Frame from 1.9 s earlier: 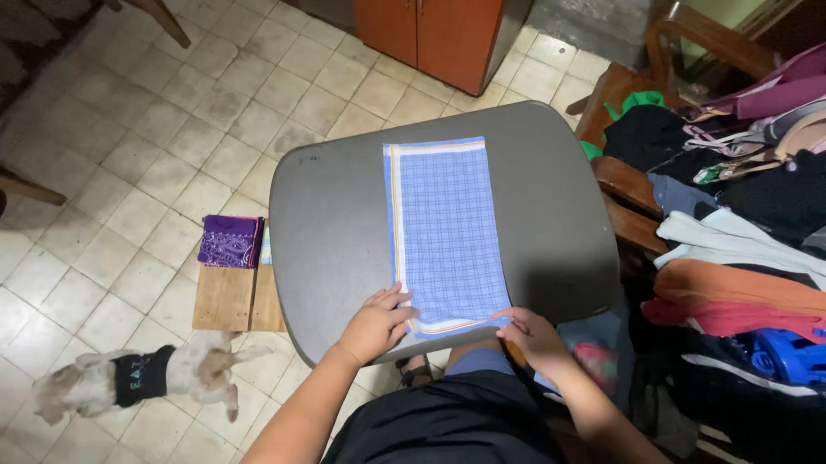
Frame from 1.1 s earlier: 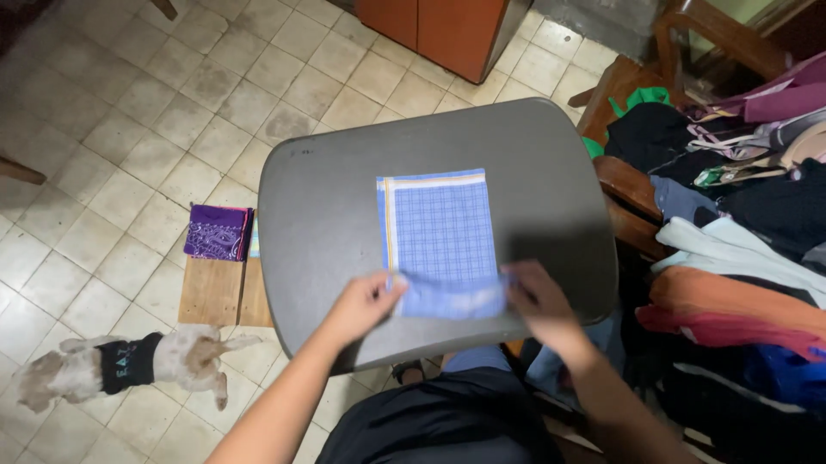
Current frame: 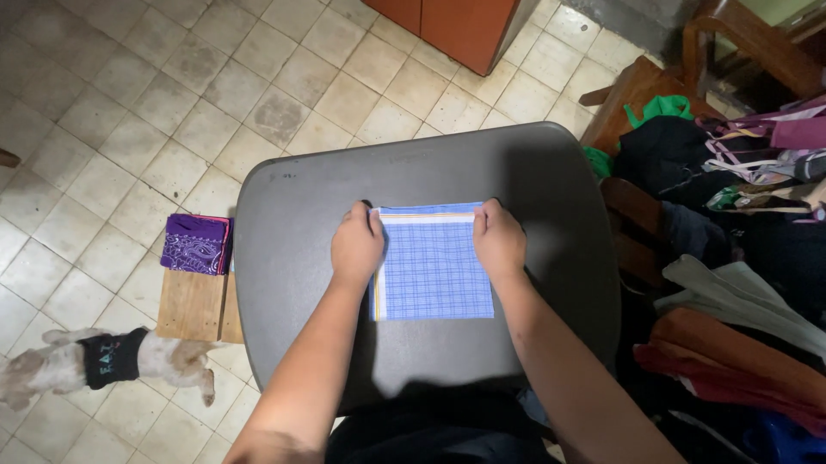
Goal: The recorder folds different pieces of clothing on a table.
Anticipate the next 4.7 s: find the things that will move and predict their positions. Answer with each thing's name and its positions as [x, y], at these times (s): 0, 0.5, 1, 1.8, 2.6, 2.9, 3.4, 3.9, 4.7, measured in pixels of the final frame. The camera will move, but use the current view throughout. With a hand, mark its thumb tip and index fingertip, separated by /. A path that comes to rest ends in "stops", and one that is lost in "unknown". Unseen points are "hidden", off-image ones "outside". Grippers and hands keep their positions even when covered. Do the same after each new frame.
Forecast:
left hand: [375, 212]/[368, 210] [377, 215]/[369, 213] [378, 226]/[373, 211] [441, 270]/[425, 220] [455, 253]/[455, 213] [456, 260]/[447, 223] [478, 261]/[471, 206] [458, 259]/[473, 204] [417, 279]/[400, 249]
right hand: [477, 210]/[484, 213] [482, 209]/[486, 200] [479, 208]/[486, 205] [477, 215]/[494, 206] [492, 303]/[495, 295] [490, 295]/[498, 282] [503, 301]/[507, 294] [448, 272]/[454, 237] [433, 275]/[460, 230]

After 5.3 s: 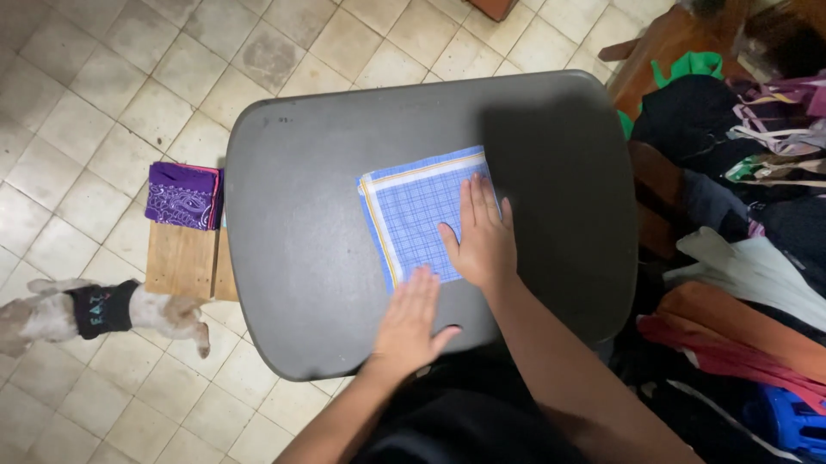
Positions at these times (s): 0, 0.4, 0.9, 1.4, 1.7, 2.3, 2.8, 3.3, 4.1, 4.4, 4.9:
blue plaid handkerchief: [431, 219] [431, 219] [431, 219] [431, 219] [431, 219] [425, 233] [421, 293] [420, 301] [428, 275] stops
left hand: [458, 329]/[431, 275] [449, 301]/[438, 258] [430, 238]/[401, 197] [428, 229]/[383, 173] [423, 250]/[398, 189] [382, 288]/[387, 271] [370, 337]/[374, 327] [365, 324]/[371, 310] [379, 248]/[370, 244] [380, 250]/[368, 243] [459, 300]/[464, 257]
right hand: [442, 229]/[470, 183] [442, 228]/[470, 183] [443, 222]/[471, 181] [435, 197]/[461, 151] [457, 192]/[491, 148] [491, 263]/[490, 244] [477, 343]/[475, 325] [472, 335]/[472, 320] [480, 259]/[490, 265] stops

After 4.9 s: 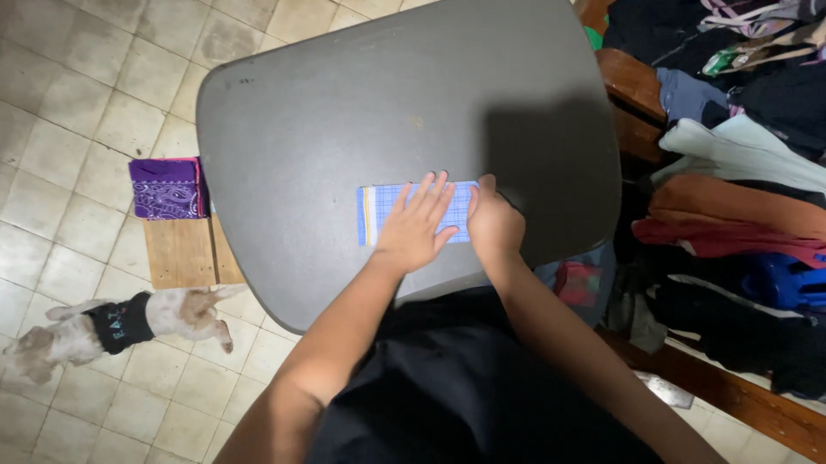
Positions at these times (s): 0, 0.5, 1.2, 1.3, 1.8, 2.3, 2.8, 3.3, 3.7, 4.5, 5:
blue plaid handkerchief: [419, 214] [432, 208] [432, 208] [432, 208] [428, 210] [430, 184] [416, 180] [416, 180] [416, 180] [410, 167] [415, 202]
left hand: [454, 229]/[451, 185] [443, 227]/[448, 178] [426, 211]/[393, 161] [415, 208]/[380, 159] [412, 209]/[375, 162] [401, 179]/[397, 163] [384, 200]/[385, 186] [440, 283]/[434, 240] [442, 282]/[441, 234] [376, 134]/[374, 115] [404, 259]/[411, 247]
right hand: [473, 188]/[484, 188] [390, 224]/[399, 176] [466, 195]/[489, 151] [473, 194]/[498, 150] [472, 207]/[484, 184] [462, 196]/[459, 172] [446, 260]/[436, 244] [411, 227]/[382, 196] [394, 183]/[367, 146] [423, 120]/[425, 100] [459, 251]/[452, 241]

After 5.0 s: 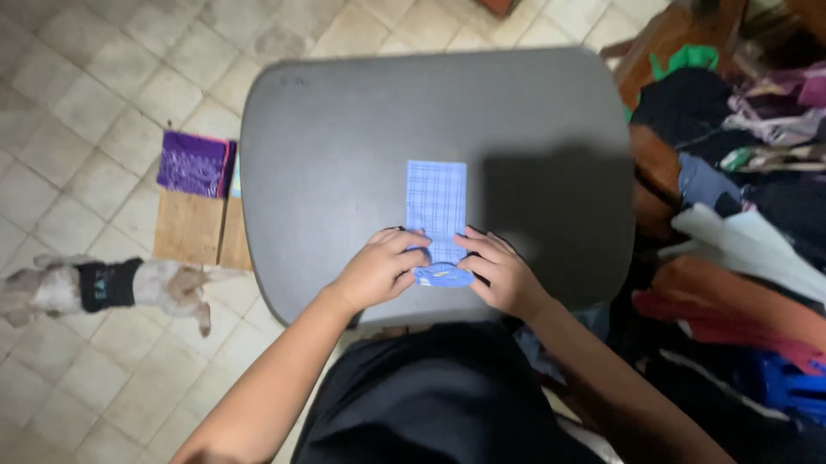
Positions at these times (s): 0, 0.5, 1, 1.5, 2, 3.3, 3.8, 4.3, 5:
blue plaid handkerchief: [438, 223] [431, 221] [432, 200] [433, 200] [434, 199] [435, 191] [420, 188] [399, 179] [337, 210]
left hand: [414, 275]/[425, 265] [413, 262]/[413, 230] [413, 195]/[401, 197] [417, 183]/[407, 181] [416, 172]/[402, 172] [470, 220]/[469, 169] [387, 217]/[365, 188] [377, 226]/[357, 206] [343, 219]/[349, 203]
right hand: [468, 280]/[464, 268] [457, 255]/[441, 237] [452, 195]/[461, 195] [452, 185]/[464, 188] [453, 179]/[464, 189] [477, 199]/[478, 194] [449, 193]/[455, 193] [423, 181]/[450, 160] [373, 208]/[368, 185]

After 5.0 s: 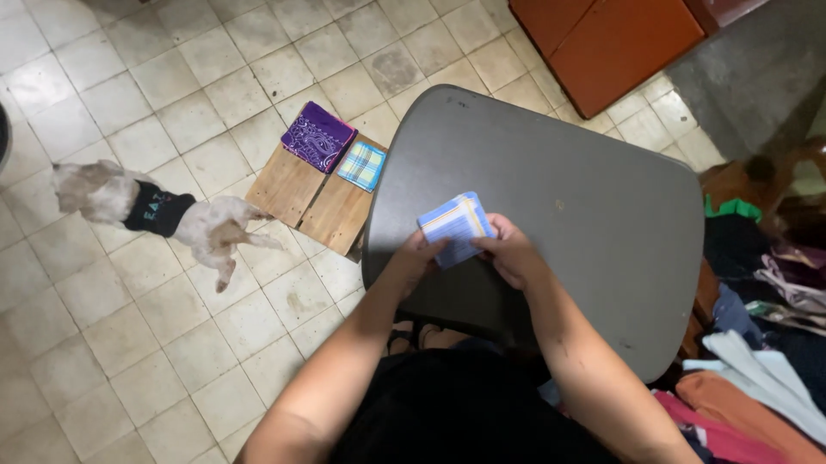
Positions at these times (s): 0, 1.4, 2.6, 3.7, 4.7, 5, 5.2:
blue plaid handkerchief: [456, 229] [366, 156] [364, 148] [366, 181] hidden hidden hidden
left hand: [447, 240]/[449, 229] [369, 170]/[375, 166] [387, 197]/[388, 160] [447, 309]/[450, 282] outside outside outside
right hand: [475, 240]/[474, 221] [402, 133]/[411, 115] [399, 132]/[403, 115] [553, 410]/[535, 414] outside outside outside

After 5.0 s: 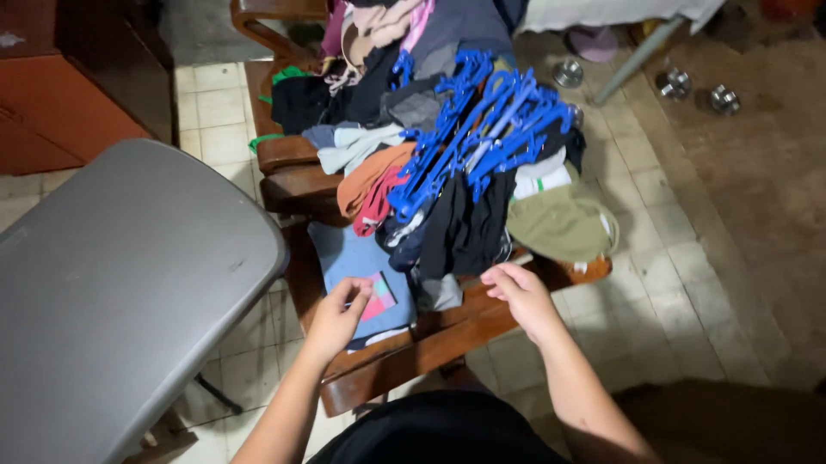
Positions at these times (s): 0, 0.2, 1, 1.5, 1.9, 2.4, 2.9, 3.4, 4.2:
pink plaid cloth: [416, 26] [416, 26] [416, 26] [416, 26] [416, 26] [416, 26] [416, 26] [416, 26] outside
left hand: [369, 291]/[370, 288] [382, 278]/[380, 274] [464, 262]/[458, 256] [526, 228]/[519, 223] [571, 112]/[560, 110] [529, 40]/[513, 43] [429, 56]/[422, 66] [409, 59]/[400, 60] [360, 43]/[351, 39]
right hand: [497, 272]/[487, 276] [501, 238]/[492, 246] [587, 192]/[573, 205] [637, 145]/[623, 156] [652, 46]/[641, 57] outside outside outside outside

